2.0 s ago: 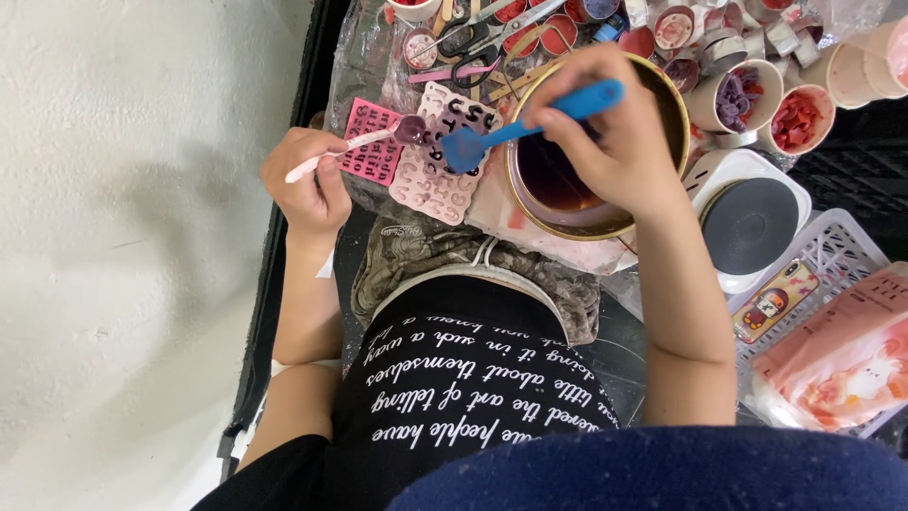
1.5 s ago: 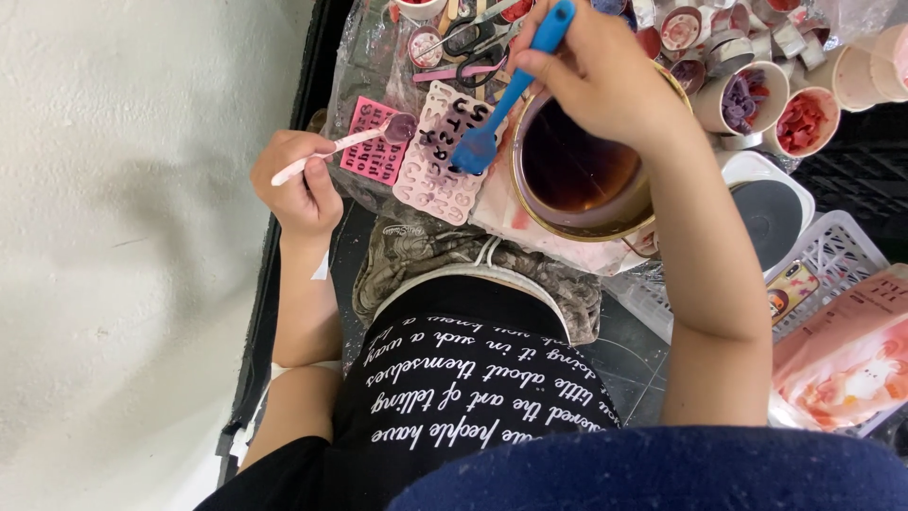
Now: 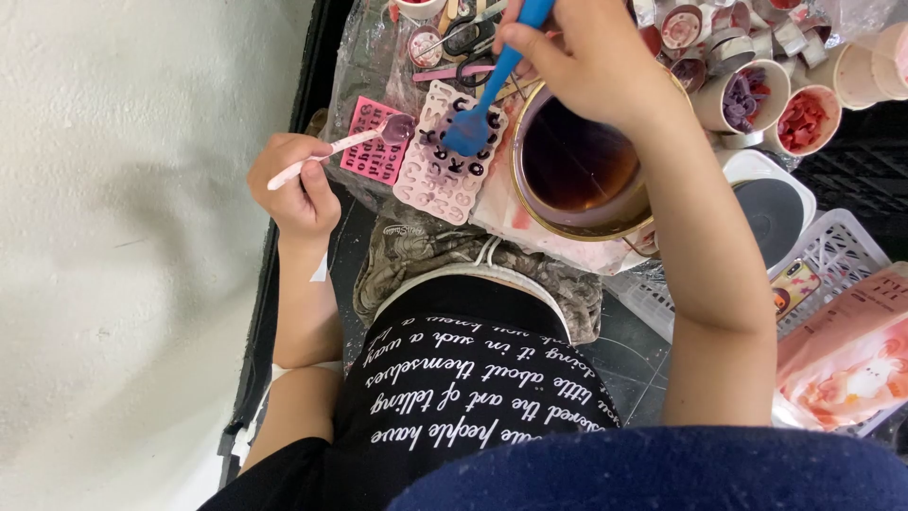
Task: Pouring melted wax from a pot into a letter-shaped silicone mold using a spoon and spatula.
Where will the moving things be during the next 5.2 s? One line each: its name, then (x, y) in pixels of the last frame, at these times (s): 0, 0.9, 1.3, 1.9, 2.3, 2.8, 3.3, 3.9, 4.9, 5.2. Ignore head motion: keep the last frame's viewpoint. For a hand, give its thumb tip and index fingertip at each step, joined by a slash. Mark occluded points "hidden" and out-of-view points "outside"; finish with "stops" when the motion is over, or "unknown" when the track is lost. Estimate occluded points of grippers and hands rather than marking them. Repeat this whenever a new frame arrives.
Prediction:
pale pink long-handled spoon: (343, 143) (345, 146) (345, 146) (345, 148) (325, 139) (499, 99) (530, 115) (370, 102) (451, 119) (523, 115)
blue silicone spatula: (501, 74) (501, 135) (528, 149) (531, 141) (685, 181) (690, 227) (689, 222) (674, 211) (675, 217) (690, 223)
left hand: (313, 150)/(323, 147) (317, 153)/(324, 149) (318, 153)/(326, 149) (317, 155)/(328, 150) (277, 143)/(302, 137) (467, 85)/(479, 87) (502, 88)/(509, 94) (317, 78)/(347, 90) (399, 101)/(424, 105) (499, 104)/(503, 104)
right hand: (510, 31)/(514, 23) (490, 149)/(511, 138) (526, 147)/(547, 152) (531, 129)/(542, 128) (776, 202)/(768, 199) (757, 306)/(744, 280) (752, 302)/(738, 278) (747, 286)/(731, 262) (747, 289)/(732, 269) (760, 299)/(750, 276)

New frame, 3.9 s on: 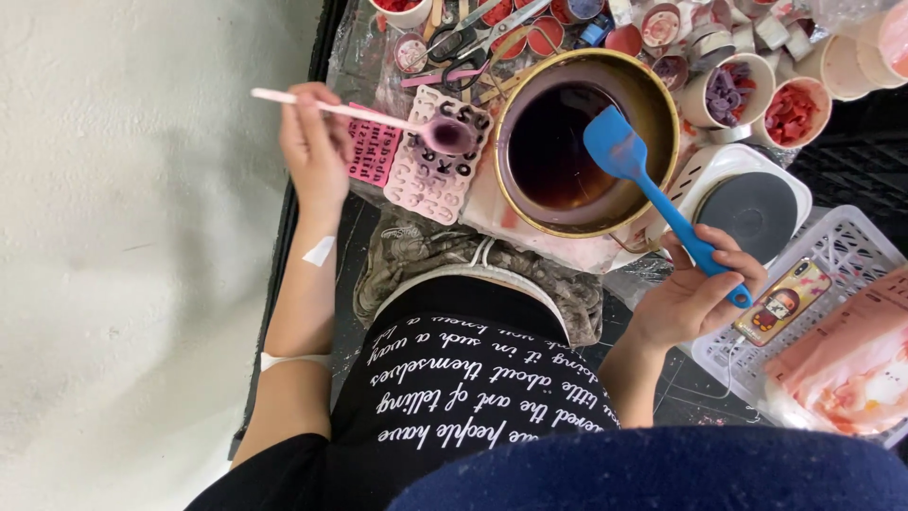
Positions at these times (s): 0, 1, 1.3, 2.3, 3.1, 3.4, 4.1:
pale pink long-handled spoon: (363, 115) (439, 126) (506, 119) (387, 125) (356, 153) (450, 120) (505, 151)
blue silicone spatula: (665, 207) (668, 214) (684, 219) (666, 211) (632, 200) (680, 221) (685, 225)
left hand: (311, 95)/(341, 105) (387, 112)/(412, 115) (482, 109)/(486, 110) (337, 101)/(368, 113) (311, 150)/(341, 145) (402, 99)/(426, 106) (471, 117)/(490, 130)
right hand: (743, 279)/(727, 256) (745, 284)/(729, 263) (759, 293)/(749, 271) (744, 281)/(733, 261) (718, 267)/(701, 246) (763, 296)/(747, 276) (767, 299)/(752, 280)

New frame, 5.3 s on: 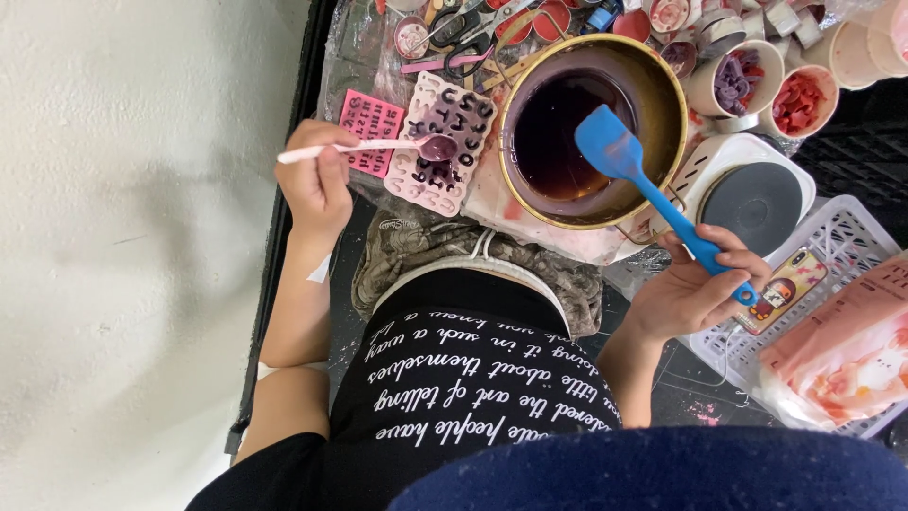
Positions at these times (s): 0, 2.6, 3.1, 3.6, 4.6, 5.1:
pale pink long-handled spoon: (369, 145) (310, 136) (312, 137) (306, 139) stops
blue silicone spatula: (664, 206) hidden hidden (456, 21) (452, 160) (462, 225)
left hand: (334, 145)/(351, 140) (252, 136)/(284, 134) (255, 136)/(286, 132) (250, 140)/(282, 137) stops

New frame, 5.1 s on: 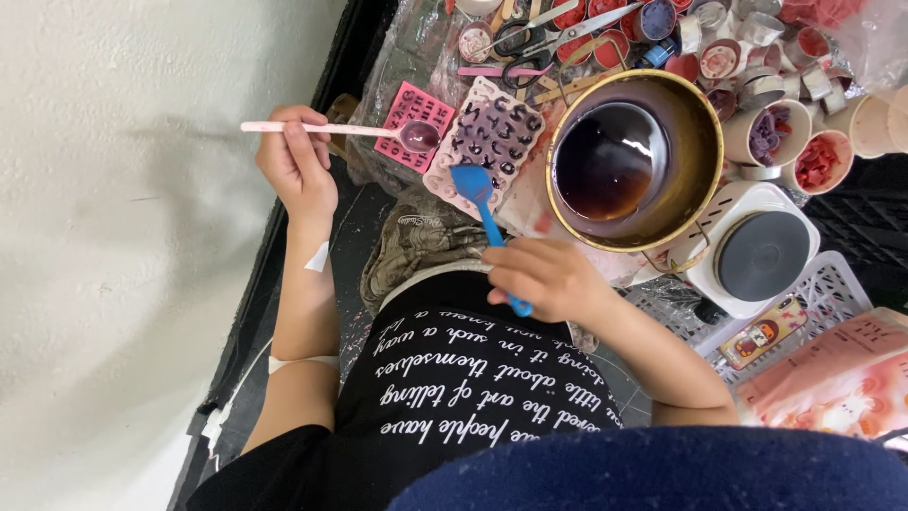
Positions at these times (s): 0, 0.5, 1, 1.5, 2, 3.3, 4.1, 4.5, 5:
pale pink long-handled spoon: (340, 129) (343, 126) (348, 127) (353, 127) (355, 124) (554, 137) (524, 125) (411, 107) (420, 141)
blue silicone spatula: (494, 237) (488, 227) (531, 232) (511, 271) (531, 250) (690, 269) (685, 267) (679, 263) (674, 260)
left hand: (292, 121)/(320, 122) (294, 117)/(322, 119) (300, 116)/(328, 118) (304, 114)/(331, 117) (304, 113)/(333, 113) (536, 102)/(542, 113) (491, 86)/(509, 103) (362, 78)/(390, 92) (383, 123)/(399, 127)
right hand: (486, 293)/(498, 269) (481, 296)/(495, 270) (539, 310)/(537, 270) (514, 349)/(520, 304) (529, 323)/(533, 284) (761, 370)/(736, 315) (759, 370)/(733, 315) (756, 361)/(729, 307) (751, 353)/(724, 303)

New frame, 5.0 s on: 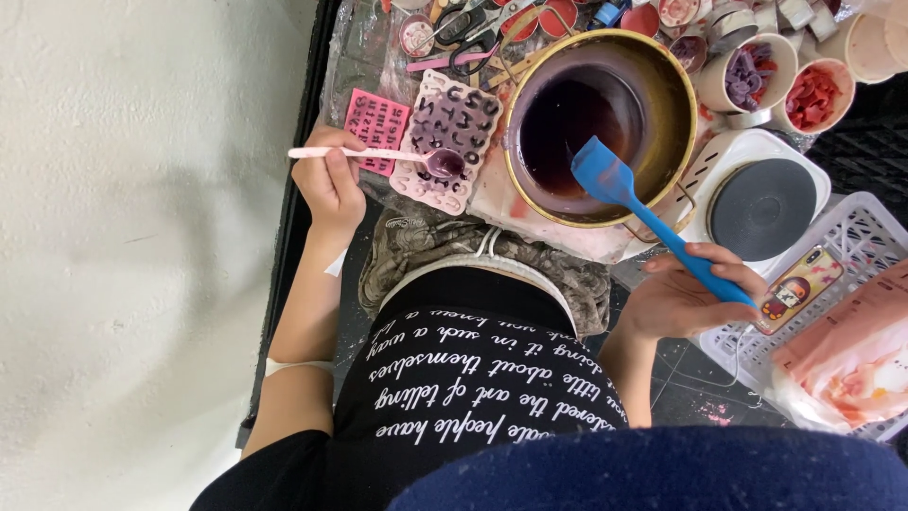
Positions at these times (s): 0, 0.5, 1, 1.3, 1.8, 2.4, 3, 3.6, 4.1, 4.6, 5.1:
pale pink long-handled spoon: (376, 153) (391, 175) (392, 183) (392, 182) (483, 111) (492, 121) (362, 131) (376, 159) (374, 158) (349, 153) (338, 154)
blue silicone spatula: (663, 230) (659, 231) (659, 232) (660, 232) (673, 242) (672, 236) (662, 229) (657, 229) (653, 229) (615, 233) (509, 219)
left hand: (333, 143)/(355, 143) (368, 186)/(377, 175) (372, 206)/(381, 185) (367, 197)/(377, 181) (454, 98)/(465, 100) (452, 86)/(474, 99) (315, 114)/(342, 120) (342, 161)/(360, 155) (338, 160)/(360, 153) (305, 159)/(327, 149) (297, 162)/(317, 151)
right hand: (759, 320)/(724, 268) (756, 318)/(721, 269) (755, 318)/(721, 270) (755, 318)/(721, 270) (761, 327)/(728, 276) (762, 323)/(729, 275) (756, 316)/(722, 268) (753, 313)/(717, 266) (749, 313)/(714, 268) (719, 311)/(674, 265) (553, 253)/(537, 242)

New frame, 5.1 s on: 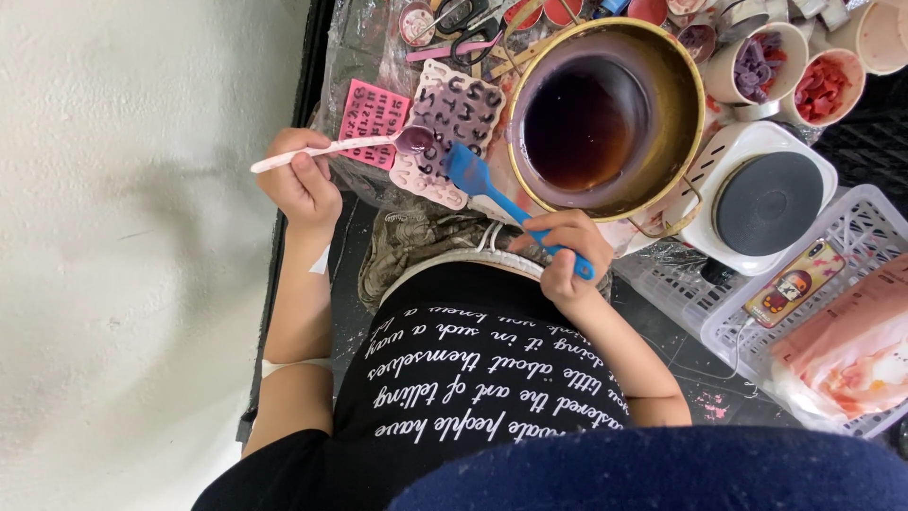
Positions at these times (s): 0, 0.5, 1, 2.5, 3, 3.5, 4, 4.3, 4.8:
pale pink long-handled spoon: (343, 145) (341, 144) (341, 143) (381, 126) (520, 116) (514, 126) (521, 97) (523, 116) (508, 132)
blue silicone spatula: (518, 214) (545, 217) (540, 231) (676, 228) (682, 242) (696, 240) (664, 212) (657, 226) (694, 226)
left hand: (302, 153)/(322, 142) (299, 150)/(320, 139) (298, 149)/(318, 139) (324, 114)/(359, 116) (494, 102)/(502, 101) (477, 108)/(495, 109) (489, 95)/(500, 92) (494, 105)/(503, 106) (471, 104)/(488, 113)
right hand: (562, 250)/(545, 239) (617, 263)/(587, 240) (606, 260)/(574, 248) (795, 311)/(746, 269) (772, 329)/(738, 290) (781, 336)/(750, 294) (709, 277)/(686, 256) (719, 286)/(693, 260) (776, 299)/(743, 271)

